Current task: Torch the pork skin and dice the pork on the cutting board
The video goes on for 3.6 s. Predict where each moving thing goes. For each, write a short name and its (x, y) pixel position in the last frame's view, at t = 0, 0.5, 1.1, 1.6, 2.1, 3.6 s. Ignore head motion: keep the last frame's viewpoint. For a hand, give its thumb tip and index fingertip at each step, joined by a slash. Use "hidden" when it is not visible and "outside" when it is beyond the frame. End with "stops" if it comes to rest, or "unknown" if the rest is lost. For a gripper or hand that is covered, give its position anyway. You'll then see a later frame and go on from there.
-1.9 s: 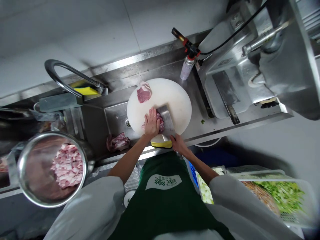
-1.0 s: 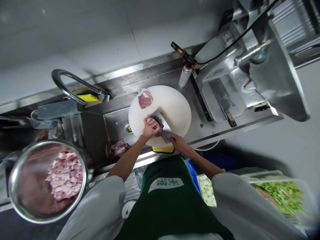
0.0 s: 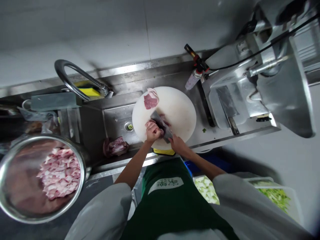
steel cleaver: (162, 126) (155, 119) (156, 126) (150, 110) (161, 135) (196, 128)
lean pork chunk: (154, 129) (154, 130) (150, 131) (144, 136) (126, 136) (130, 149)
left hand: (157, 126)/(156, 131) (153, 127)/(152, 132) (151, 128)/(144, 122) (146, 134)/(144, 134) (127, 135)/(124, 133) (132, 149)/(128, 147)
right hand: (167, 136)/(167, 134) (163, 134)/(164, 133) (165, 140)/(164, 138) (160, 128)/(162, 125) (172, 148)/(174, 147) (200, 142)/(199, 144)

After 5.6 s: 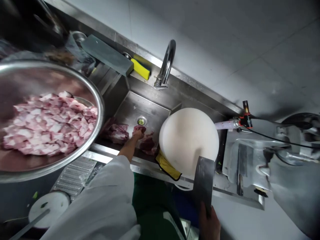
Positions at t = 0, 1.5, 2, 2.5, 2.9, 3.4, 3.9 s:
steel cleaver: (203, 185) (196, 174) (225, 181) (232, 181) (230, 179) stops
large skin-on pork slab: (116, 132) (137, 129) (208, 122) (188, 138) (187, 137) (188, 142) (199, 129)
right hand: (200, 201)/(201, 208) (198, 194)/(194, 197) (224, 199)/(216, 197) (231, 198)/(223, 198) (228, 195)/(221, 195) stops

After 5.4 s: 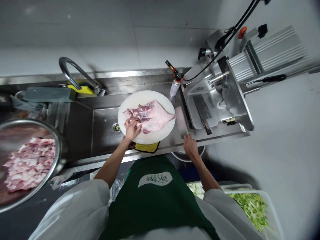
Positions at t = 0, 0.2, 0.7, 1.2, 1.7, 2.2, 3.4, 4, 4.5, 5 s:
steel cleaver: (182, 122) (175, 128) (159, 129) (165, 126) (175, 119) (164, 118) (167, 140) (153, 127) (162, 126) (171, 125)
left hand: (141, 125)/(140, 124) (140, 126)/(140, 125) (138, 128)/(139, 127) (137, 128)/(139, 128) (136, 128)/(138, 128) (135, 128)/(138, 129) (132, 129)/(134, 131) (133, 129)/(135, 131) (133, 129)/(135, 131) (130, 129)/(133, 130)
right hand: (184, 137)/(185, 138) (182, 139)/(183, 141) (167, 142)/(167, 142) (170, 140)/(171, 141) (178, 133)/(180, 133) (171, 131)/(173, 131) (172, 154)/(172, 155) (158, 140)/(158, 139) unknown

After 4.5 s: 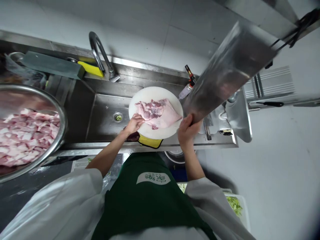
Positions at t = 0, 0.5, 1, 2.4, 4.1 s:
steel cleaver: (173, 124) (182, 125) (162, 118) (159, 107) hidden
large skin-on pork slab: (158, 113) (158, 113) (158, 113) (161, 112) (165, 111)
left hand: (145, 121)/(145, 123) (142, 120)/(144, 122) (148, 120)/(148, 120) (152, 106)/(152, 101) (148, 123)/(150, 116)

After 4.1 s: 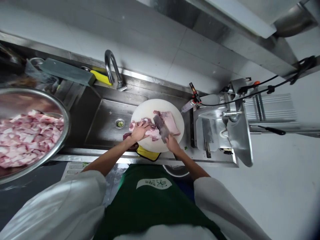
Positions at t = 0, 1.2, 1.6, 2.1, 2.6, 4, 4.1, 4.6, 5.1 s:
steel cleaver: hidden (166, 149) (167, 148) (175, 143) (198, 151) (151, 131) (152, 130) (149, 126) (151, 125)
broad steel cleaver: (207, 135) (207, 135) (207, 135) (207, 135) (207, 135) (207, 137) (202, 136) (157, 116) (156, 106)
ragged fatty pork piece: (145, 129) (141, 132) (101, 135) (111, 138) (169, 122) (184, 138) stops
left hand: (149, 135)/(151, 128) (141, 134)/(141, 129) (96, 135)/(94, 133) (98, 127)/(104, 125) (159, 120)/(156, 116) (141, 150)/(141, 140) (140, 148)/(141, 138) (147, 138)/(146, 130) (148, 133)/(148, 127)

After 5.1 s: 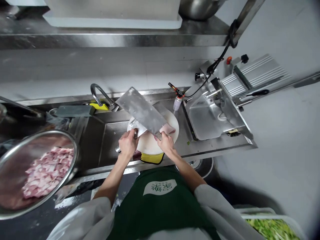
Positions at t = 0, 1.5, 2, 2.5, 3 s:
steel cleaver: (138, 128) (139, 109) (143, 107) (138, 113) (144, 110)
broad steel cleaver: (142, 111) (166, 121) (167, 127) (170, 130) (163, 130)
left hand: (137, 135)/(135, 131) (130, 126)/(129, 122) (131, 124)/(130, 119) (133, 125)/(133, 125) (138, 126)/(136, 131)
right hand: (158, 137)/(160, 135) (172, 146)/(173, 143) (174, 151)/(175, 148) (176, 151)/(176, 148) (172, 149)/(171, 146)

